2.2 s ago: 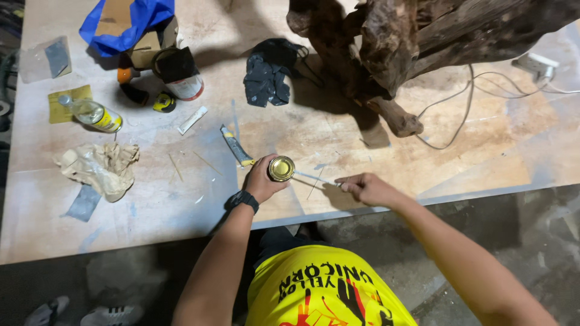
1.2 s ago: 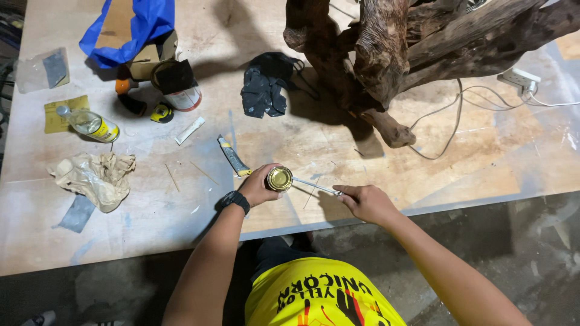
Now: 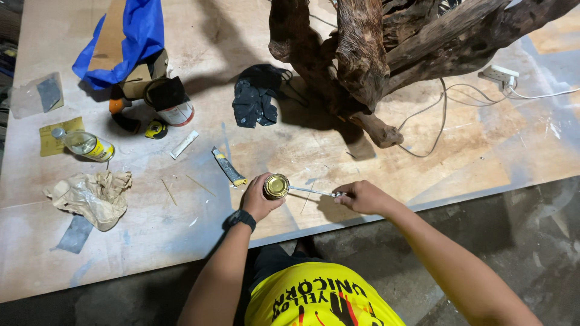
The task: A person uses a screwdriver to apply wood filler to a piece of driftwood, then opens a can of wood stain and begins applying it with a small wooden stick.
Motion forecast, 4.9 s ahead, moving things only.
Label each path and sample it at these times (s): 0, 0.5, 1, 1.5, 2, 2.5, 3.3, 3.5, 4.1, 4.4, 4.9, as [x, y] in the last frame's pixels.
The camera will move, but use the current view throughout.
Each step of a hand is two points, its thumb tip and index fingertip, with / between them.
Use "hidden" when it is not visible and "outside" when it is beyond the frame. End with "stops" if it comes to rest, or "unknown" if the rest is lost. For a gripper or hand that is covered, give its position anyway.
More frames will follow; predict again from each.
round metal can lid: [276, 186] [280, 185] [281, 184] [282, 183] [282, 183] [283, 183] [285, 185] [286, 184] [267, 172] [251, 180] [256, 177]
screwdriver: [326, 194] [329, 199] [329, 197] [330, 197] [331, 196] [332, 193] [331, 198] [333, 199] [329, 179] [322, 174] [322, 176]
left hand: [280, 203]/[271, 176] [281, 203]/[280, 174] [283, 204]/[278, 172] [286, 203]/[278, 175] [285, 202]/[280, 175] [285, 202]/[282, 174] [280, 203]/[294, 171] [282, 200]/[292, 176] [278, 185]/[273, 162] [244, 178]/[252, 173] [232, 159]/[245, 176]
right hand: [338, 201]/[334, 195] [342, 206]/[337, 202] [342, 207]/[337, 200] [342, 207]/[337, 197] [344, 205]/[338, 196] [345, 203]/[338, 193] [342, 208]/[336, 198] [344, 211]/[338, 200] [336, 194]/[339, 179] [329, 188]/[335, 176] [330, 192]/[331, 184]

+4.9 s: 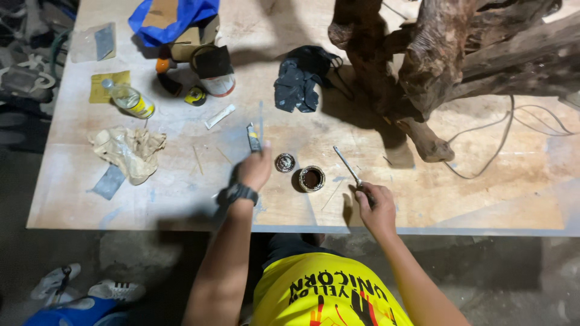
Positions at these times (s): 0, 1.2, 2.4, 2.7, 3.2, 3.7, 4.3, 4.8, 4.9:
dark cloth with strings: [302, 80] [302, 80] [279, 123] stops
left hand: [266, 140]/[275, 158] [281, 142]/[283, 131] [217, 131]/[235, 132] [220, 130]/[235, 128] [242, 134]/[238, 116] [214, 129]/[231, 118] [199, 123]/[239, 118] [220, 119]/[245, 119] [225, 119]/[246, 120]
right hand: [358, 193]/[361, 184] [341, 191]/[340, 187] [263, 147]/[260, 142] [249, 149]/[248, 142] [261, 140]/[258, 143] [259, 134]/[257, 137] [262, 129]/[260, 130] [245, 136]/[246, 129] [249, 135]/[249, 131]

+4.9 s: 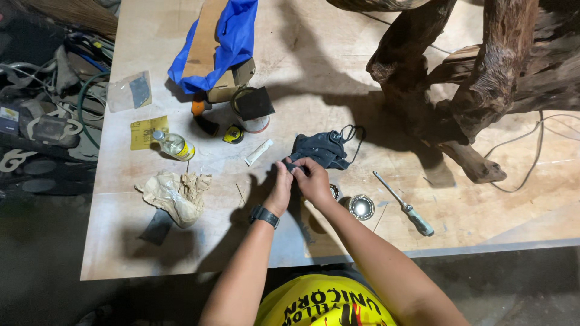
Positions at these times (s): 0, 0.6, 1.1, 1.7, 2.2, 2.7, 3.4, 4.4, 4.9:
dark cloth with strings: [318, 152] [319, 153] [316, 153] [318, 153] [315, 156] [316, 156] [309, 161] stops
thin wooden stick: [381, 216] [381, 216] [381, 216] [381, 216] [381, 216] [381, 216] hidden [383, 212] [384, 261]
left hand: [277, 158]/[291, 154] [255, 156]/[295, 152] [225, 181]/[277, 163] [302, 184]/[290, 156] [290, 177]/[292, 171] [280, 169]/[288, 165] [263, 160]/[264, 147] [330, 237]/[329, 239] [385, 247]/[387, 238]
right hand: [294, 168]/[293, 164] [312, 161]/[313, 158] [312, 159]/[311, 157] [302, 173]/[297, 165] [294, 177]/[292, 174] [292, 168]/[288, 168] [354, 159]/[354, 150] [375, 227]/[376, 232] [379, 278]/[378, 278]

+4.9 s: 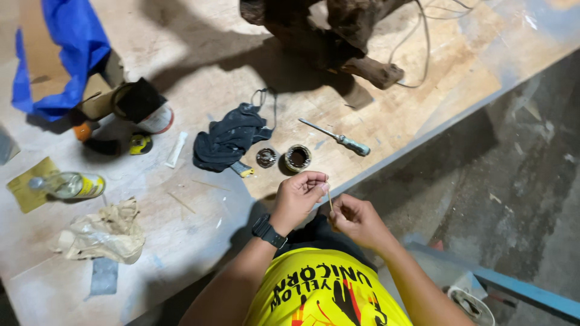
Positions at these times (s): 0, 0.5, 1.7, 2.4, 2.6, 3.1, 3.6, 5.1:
small can of wood stain: [297, 158] [297, 158] [297, 158] [297, 158] [297, 158] [297, 158] [297, 158] [321, 153]
thin wooden stick: [329, 199] [380, 206] [463, 180] [417, 150] [403, 146] [407, 122] [381, 144] [388, 126]
left hand: [326, 186]/[325, 178] [379, 190]/[374, 183] [422, 182]/[425, 183] [387, 150]/[387, 153] [373, 152]/[375, 155] [325, 173]/[331, 178] [306, 180]/[289, 177] [329, 160]/[305, 149]
right hand: [333, 216]/[331, 216] [384, 223]/[380, 212] [468, 177]/[462, 172] [433, 151]/[430, 145] [415, 142]/[409, 139] [401, 124]/[396, 123] [387, 138]/[383, 137] [394, 127]/[391, 123]

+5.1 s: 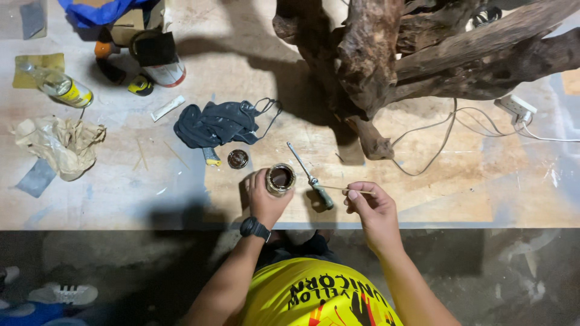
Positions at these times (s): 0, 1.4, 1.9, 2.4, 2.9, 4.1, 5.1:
small can of wood stain: [280, 179] [393, 166] [400, 153] [411, 148] [415, 142] [413, 143] [410, 144]
thin wooden stick: [344, 189] [430, 166] [433, 161] [437, 164] [447, 151] [453, 100] [447, 97]
left hand: [288, 191]/[270, 168] [390, 183]/[385, 151] [399, 174]/[392, 139] [407, 170]/[402, 133] [411, 164]/[406, 127] [411, 165]/[406, 129] [408, 167]/[403, 131]
right hand: [351, 193]/[351, 188] [440, 170]/[438, 164] [442, 166]/[444, 161] [439, 173]/[446, 173] [457, 167]/[459, 163] [457, 115]/[458, 105] [450, 113]/[449, 102]

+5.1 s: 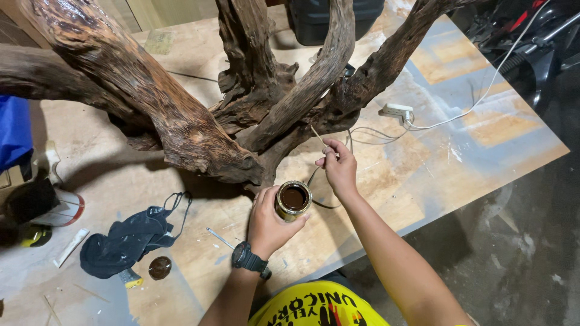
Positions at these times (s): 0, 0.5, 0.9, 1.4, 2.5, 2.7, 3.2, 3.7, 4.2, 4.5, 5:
small can of wood stain: [293, 199] [293, 199] [293, 200] [293, 199] [301, 184] [304, 183] [307, 185] [309, 184] [305, 182] stops
thin wooden stick: [321, 139] [322, 136] [327, 131] [323, 128] [346, 166] [347, 163] [333, 176] [327, 174] [328, 171] [336, 163] [339, 160]
left hand: [303, 219]/[284, 189] [302, 219]/[284, 189] [302, 219]/[284, 190] [302, 219]/[283, 189] [309, 203]/[291, 173] [311, 202]/[294, 173] [315, 201]/[299, 172] [314, 200]/[301, 172] [311, 197]/[297, 170] [310, 196]/[295, 169] [310, 195]/[293, 167]
right hand: [330, 150]/[325, 141] [333, 148]/[327, 139] [340, 138]/[332, 132] [336, 136]/[329, 130] [354, 169]/[356, 164] [356, 165]/[357, 160] [339, 175]/[345, 161] [329, 173]/[330, 165] [332, 167]/[335, 153] [344, 159]/[351, 146] [347, 155]/[351, 151]

